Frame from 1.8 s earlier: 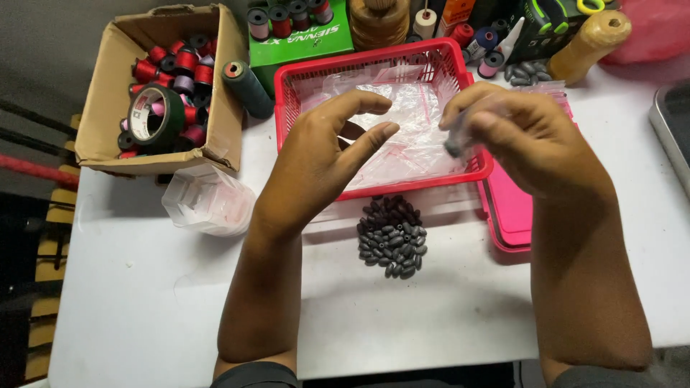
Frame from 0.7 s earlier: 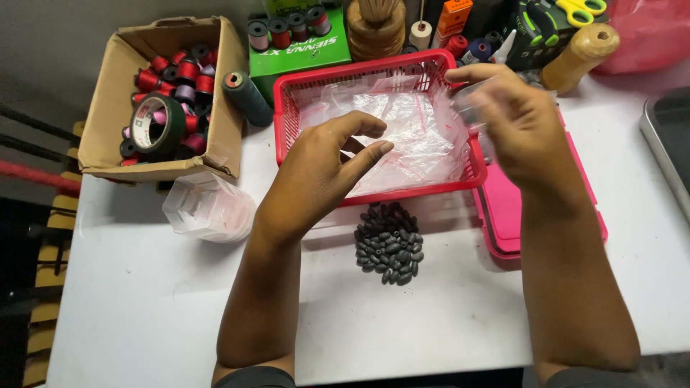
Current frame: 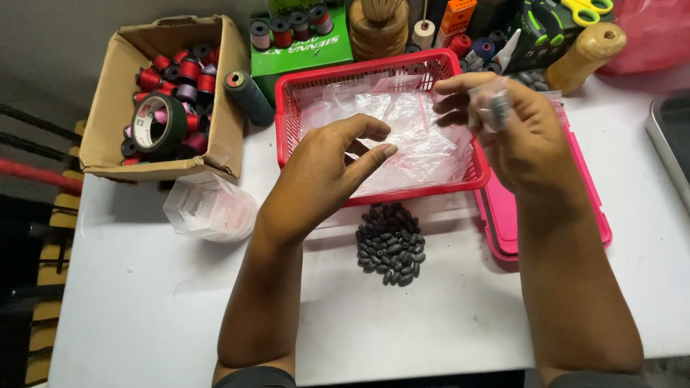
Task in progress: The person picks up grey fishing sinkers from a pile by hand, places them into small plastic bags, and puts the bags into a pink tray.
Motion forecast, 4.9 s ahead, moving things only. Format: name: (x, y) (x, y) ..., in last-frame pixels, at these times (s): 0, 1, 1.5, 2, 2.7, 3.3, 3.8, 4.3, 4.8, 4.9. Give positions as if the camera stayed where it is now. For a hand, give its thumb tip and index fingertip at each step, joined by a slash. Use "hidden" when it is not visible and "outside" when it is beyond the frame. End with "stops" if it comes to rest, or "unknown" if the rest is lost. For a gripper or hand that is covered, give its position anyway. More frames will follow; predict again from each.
small clear zip bag with a sinker: (491, 106) (574, 107) (556, 137) (556, 135) (553, 136) hidden hidden hidden hidden hidden
left hand: (394, 147)/(390, 138) (400, 158)/(393, 143) (403, 162)/(397, 148) (403, 161)/(396, 152) (402, 162)/(395, 151) (402, 162)/(395, 150) (401, 163)/(394, 150) (394, 160)/(390, 146) (223, 149)/(224, 139) (208, 171)/(209, 169)
right hand: (488, 98)/(470, 123) (571, 106)/(574, 102) (546, 142)/(555, 156) (555, 126)/(549, 141) (543, 148)/(559, 163) (498, 161)/(493, 159) (512, 142)/(510, 123) (481, 177)/(491, 181) (504, 158)/(503, 162) (507, 156)/(505, 159)

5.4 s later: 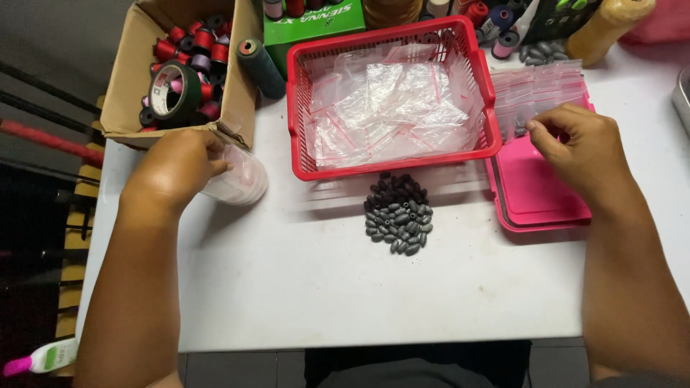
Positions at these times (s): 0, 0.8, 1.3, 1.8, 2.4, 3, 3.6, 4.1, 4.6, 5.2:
small clear zip bag: hidden hidden (205, 146) (387, 93) (411, 99) (416, 98) (413, 116) (416, 116) (414, 118) (421, 113)
left hand: (226, 168)/(220, 159) (222, 156)/(193, 168) (194, 144)/(191, 133) (374, 98)/(373, 95) (411, 112)/(410, 115) (416, 111)/(414, 120) (410, 110)/(412, 106) (399, 105)/(408, 105) (399, 104)/(408, 105) (385, 97)/(393, 89)
right hand: (533, 127)/(531, 131) (534, 130)/(530, 132) (559, 117)/(556, 123) (483, 123)/(476, 125) (434, 113)/(444, 100) (436, 106)/(447, 97) (427, 112)/(424, 115) (431, 111)/(414, 108) (424, 121)/(413, 112) (423, 118)/(416, 112)

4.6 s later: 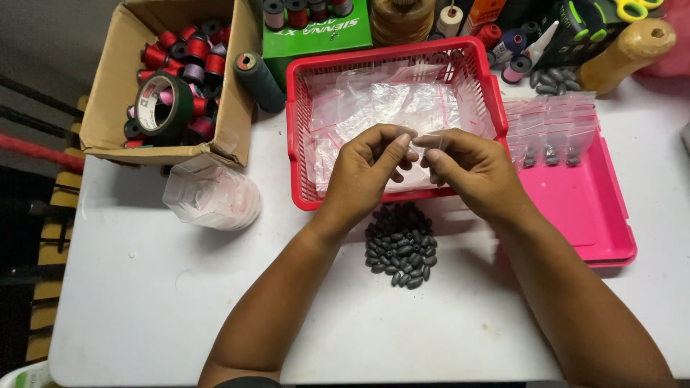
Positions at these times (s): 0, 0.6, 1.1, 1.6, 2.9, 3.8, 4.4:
small clear zip bag: (422, 151) (429, 146) (436, 143) (422, 154) (386, 137) (394, 139) (414, 162)
left hand: (406, 137)/(416, 137) (392, 128)/(400, 118) (424, 157)/(408, 103) (439, 176)/(430, 125) (403, 136)/(405, 118) (389, 125)/(416, 122) (430, 155)/(444, 145)
right hand: (432, 154)/(419, 143) (431, 151)/(424, 143) (459, 131)/(431, 137) (433, 146)/(417, 165) (482, 147)/(463, 148) (379, 238)/(376, 231) (451, 158)/(454, 150)

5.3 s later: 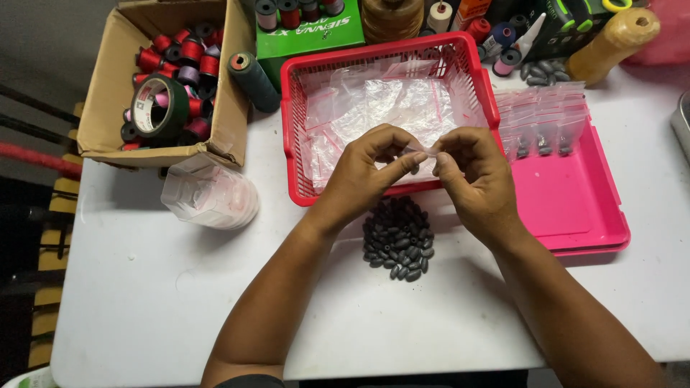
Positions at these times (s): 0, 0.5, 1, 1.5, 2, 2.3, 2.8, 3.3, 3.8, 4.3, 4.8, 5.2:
small clear zip bag: (422, 157) (413, 134) (407, 139) (408, 140) (411, 133) (414, 140) (414, 142) (459, 142) (511, 93) (522, 98) (424, 148) (414, 144)
grey oval fishing sinker: hidden hidden hidden hidden hidden hidden hidden hidden (488, 102) (501, 109) (415, 162) (406, 154)
left hand: (423, 156)/(425, 148) (417, 143)/(413, 134) (422, 159)/(419, 143) (416, 160)/(414, 151) (421, 157)/(415, 143) (417, 164)/(416, 152) (417, 169)/(414, 161) (434, 179)/(424, 142) (401, 130)/(406, 130) (403, 131)/(408, 132) (422, 145)/(423, 130) (410, 136)/(411, 134)
right hand: (439, 156)/(440, 144) (422, 136)/(422, 133) (420, 141)/(420, 141) (417, 145)/(421, 146) (425, 132)/(422, 138) (417, 150)/(419, 149) (415, 146)/(416, 149) (440, 150)/(462, 165) (510, 80)/(507, 101) (522, 86)/(504, 97) (414, 158)/(425, 163) (420, 143)/(418, 138)

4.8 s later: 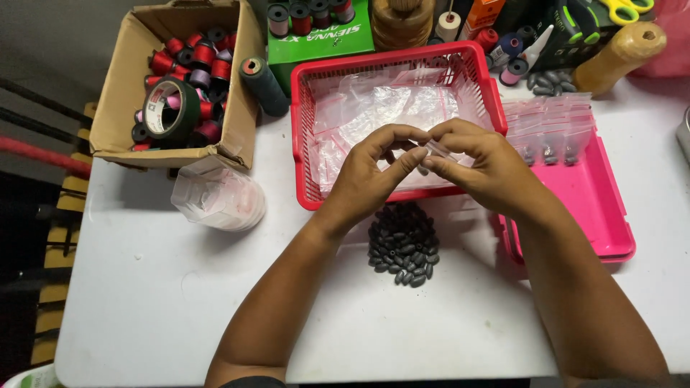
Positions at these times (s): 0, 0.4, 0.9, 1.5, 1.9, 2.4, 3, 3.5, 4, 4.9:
small clear zip bag: (433, 155) (423, 151) (424, 153) (421, 154) (421, 154) (419, 156) (418, 156) (418, 156) (424, 156) (436, 165)
left hand: (432, 153)/(432, 137) (420, 143)/(421, 141) (421, 143)/(423, 141) (424, 147)/(422, 142) (423, 146)/(420, 144) (423, 147)/(420, 145) (420, 146)/(417, 147) (424, 149)/(418, 148) (420, 147)/(418, 148) (427, 158)/(425, 139)
right hand: (423, 164)/(434, 170) (429, 150)/(428, 145) (421, 146)/(421, 138) (419, 147)/(421, 144) (421, 147)/(425, 142) (418, 149)/(422, 142) (426, 150)/(427, 144) (423, 150)/(421, 147) (435, 147)/(433, 144) (429, 180)/(434, 185)

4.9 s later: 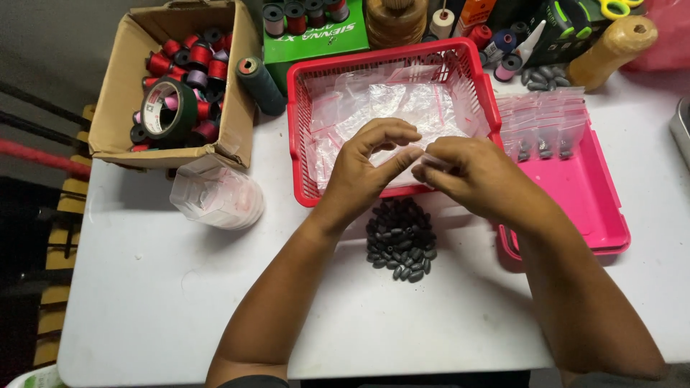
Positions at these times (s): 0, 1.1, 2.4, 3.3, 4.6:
small clear zip bag: (431, 161) (433, 150) (541, 156) (544, 145) (555, 137)
grey oval fishing sinker: hidden (419, 162) hidden hidden (554, 154)
left hand: (422, 154)/(419, 135) (416, 151)/(419, 160) (411, 139)/(417, 133) (413, 141)/(417, 132) (226, 193)/(230, 184)
right hand: (424, 176)/(429, 180) (429, 148)/(428, 162) (545, 165)/(535, 162) (540, 150)/(540, 128) (398, 264)/(401, 257)

